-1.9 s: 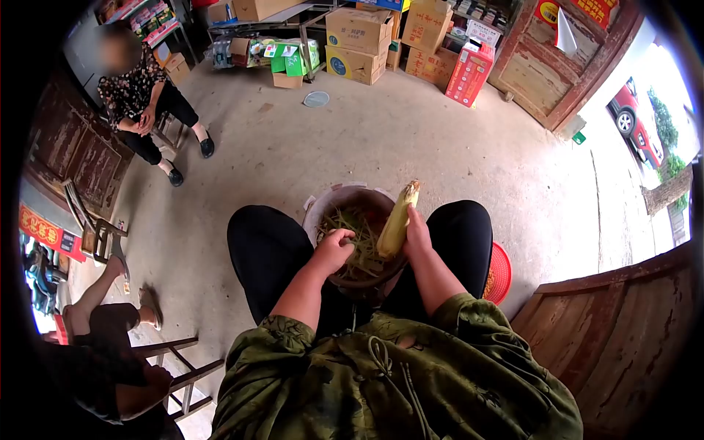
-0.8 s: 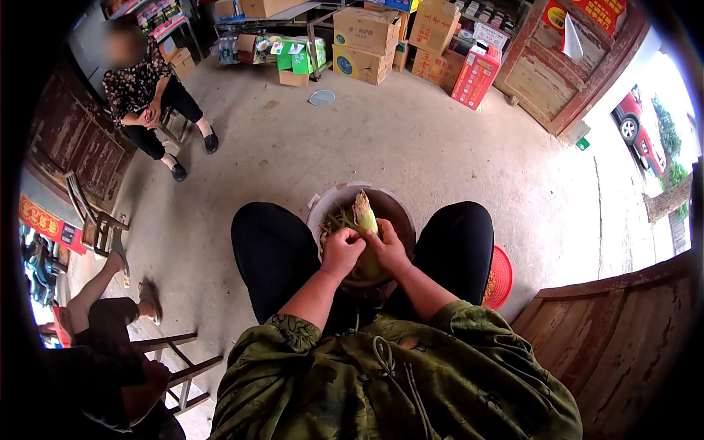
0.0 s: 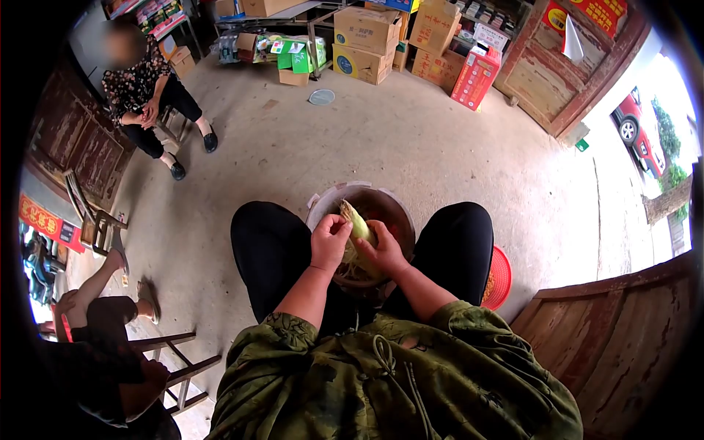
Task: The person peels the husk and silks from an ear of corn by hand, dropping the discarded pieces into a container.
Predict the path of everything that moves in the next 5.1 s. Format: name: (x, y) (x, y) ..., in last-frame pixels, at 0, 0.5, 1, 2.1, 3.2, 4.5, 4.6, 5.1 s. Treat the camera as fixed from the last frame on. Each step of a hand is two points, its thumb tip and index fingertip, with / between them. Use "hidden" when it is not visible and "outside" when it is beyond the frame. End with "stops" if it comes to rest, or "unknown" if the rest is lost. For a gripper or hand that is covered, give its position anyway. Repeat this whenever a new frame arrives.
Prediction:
pale green ear of corn: (362, 234) (366, 237) (384, 230) (373, 234) (368, 230) (389, 229) (394, 227) (381, 230)
left hand: (349, 224)/(346, 223) (350, 225)/(349, 226) (332, 215)/(332, 218) (367, 238)/(368, 234) (363, 241)/(363, 238) (357, 235)/(354, 235) (354, 234)/(351, 233) (371, 243)/(371, 241)
right hand: (359, 241)/(369, 223) (365, 233)/(369, 224) (392, 216)/(385, 217) (376, 225)/(372, 219) (366, 231)/(371, 216) (397, 214)/(393, 213) (404, 212)/(398, 213) (386, 220)/(384, 211)

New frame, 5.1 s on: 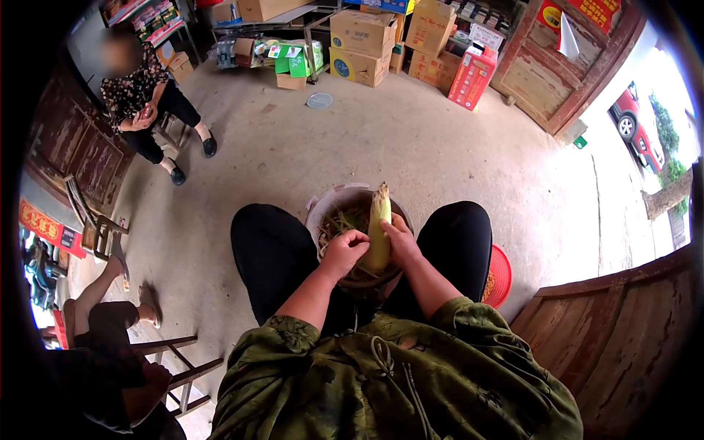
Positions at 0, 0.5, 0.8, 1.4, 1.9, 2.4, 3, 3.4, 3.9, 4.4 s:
pale green ear of corn: (378, 231) (372, 228) (369, 230) (370, 230) (391, 227) (379, 230) (366, 233) (363, 232) (363, 234) (357, 236)
left hand: (369, 244)/(368, 241) (367, 244)/(362, 242) (365, 244)/(364, 243) (361, 242)/(361, 244) (354, 238)/(351, 240) (357, 236)/(358, 234) (363, 242)/(359, 241) (360, 243)/(356, 244) (358, 239)/(356, 237) (350, 231)/(347, 236)
right hand: (383, 220)/(381, 212) (371, 227)/(375, 213) (368, 228)/(372, 214) (369, 227)/(373, 214) (400, 213)/(396, 215) (383, 221)/(380, 212) (366, 234)/(367, 218) (363, 236)/(366, 217) (361, 238)/(367, 218) (355, 246)/(361, 222)

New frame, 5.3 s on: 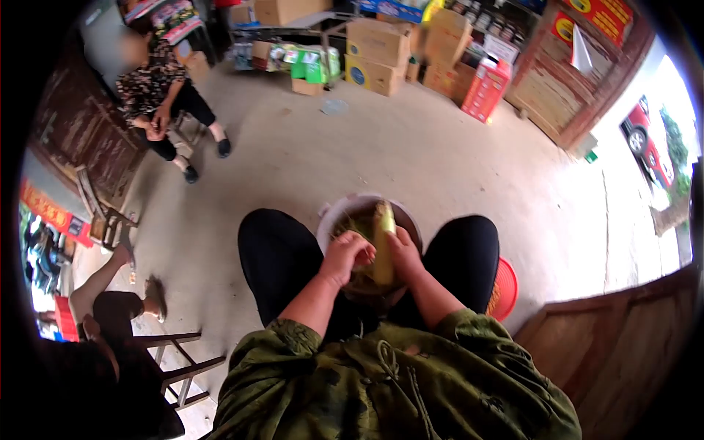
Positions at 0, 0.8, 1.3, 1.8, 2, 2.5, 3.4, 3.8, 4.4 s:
pale green ear of corn: (384, 243) (358, 247) (349, 257) (351, 253) (354, 253) (362, 258) (364, 259) (366, 251) (371, 241)
left hand: (364, 240)/(365, 246) (345, 242)/(339, 237) (332, 255)/(329, 257) (335, 252)/(333, 253) (337, 252)/(335, 252) (340, 252)/(339, 246) (341, 248)/(340, 243) (322, 243)/(322, 244) (341, 237)/(338, 238)
right hand: (389, 233)/(388, 227) (362, 246)/(362, 235) (348, 257)/(350, 245) (350, 255)/(354, 242) (352, 254)/(356, 241) (356, 254)/(359, 240) (358, 253)/(362, 241) (367, 242)/(367, 230) (373, 230)/(370, 223)

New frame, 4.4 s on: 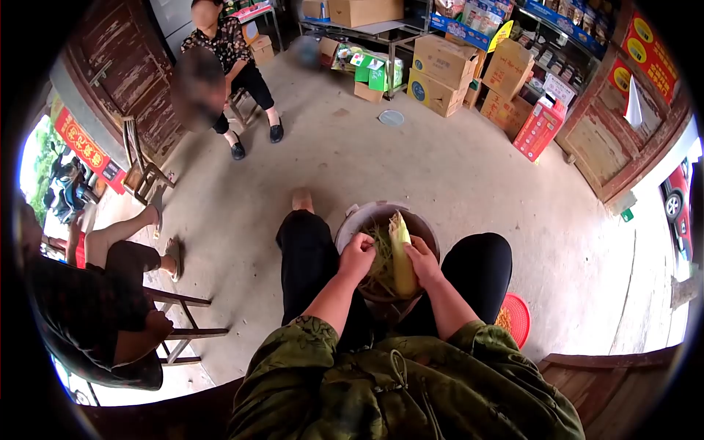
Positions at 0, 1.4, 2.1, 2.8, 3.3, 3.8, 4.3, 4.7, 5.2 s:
pale green ear of corn: (401, 254) (386, 259) (384, 261) (401, 256) (422, 248) (424, 246) (422, 243) (414, 245) (406, 247)
left hand: (375, 244)/(371, 244) (380, 252)/(378, 256) (380, 253)/(380, 258) (377, 251)/(380, 254) (391, 267)/(391, 270) (401, 289)/(397, 295) (380, 258)/(372, 259) (405, 259)/(400, 257) (397, 265)/(396, 264)
right hand: (406, 244)/(404, 237) (387, 261)/(392, 247) (384, 262)/(390, 247) (404, 248)/(409, 239) (434, 232)/(428, 230) (440, 231)/(432, 230) (440, 227)/(425, 223) (427, 229)/(413, 227) (414, 235)/(409, 227)

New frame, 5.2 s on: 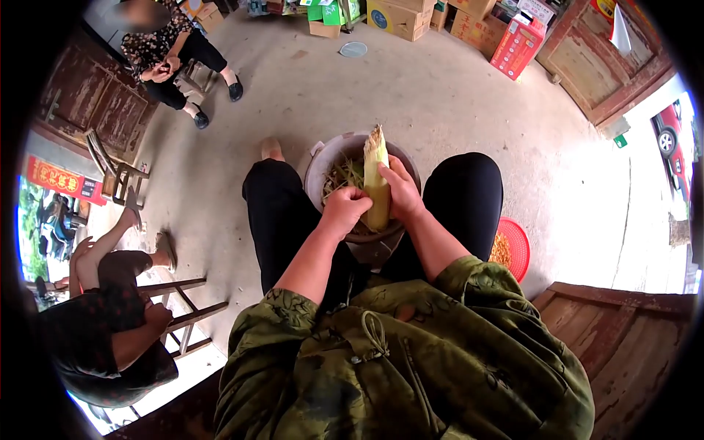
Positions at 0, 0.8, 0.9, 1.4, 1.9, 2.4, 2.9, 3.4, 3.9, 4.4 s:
pale green ear of corn: (376, 179) (371, 183) (371, 184) (365, 186) (391, 178) (381, 180) (363, 187) (362, 185) (362, 182) (359, 191)
left hand: (370, 201)/(368, 200) (366, 204)/(362, 200) (367, 203)/(364, 200) (360, 200)/(360, 202) (349, 195)/(347, 195) (368, 194)/(366, 191) (361, 190)/(355, 191) (358, 193)/(352, 192) stops
right hand: (382, 164)/(376, 156) (371, 173)/(371, 163) (371, 173)/(372, 162) (361, 183)/(366, 165) (402, 156)/(396, 156) (391, 160)/(381, 160) (365, 179)/(363, 167) (362, 183)/(364, 167) (364, 183)/(366, 166) (361, 188)/(363, 172)

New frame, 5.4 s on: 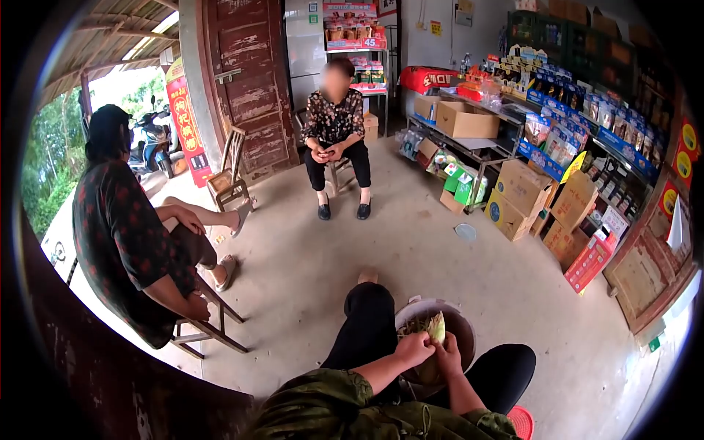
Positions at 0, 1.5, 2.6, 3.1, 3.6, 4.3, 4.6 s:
pale green ear of corn: (435, 342) (458, 343) (437, 340) (438, 340) (435, 340) (434, 342) (443, 343)
right hand: (435, 341)/(442, 333) (476, 332)/(469, 330) (438, 342)/(443, 326) (432, 344)/(447, 327) (430, 345)/(446, 328) (431, 342)/(443, 328) (446, 336)/(449, 328)

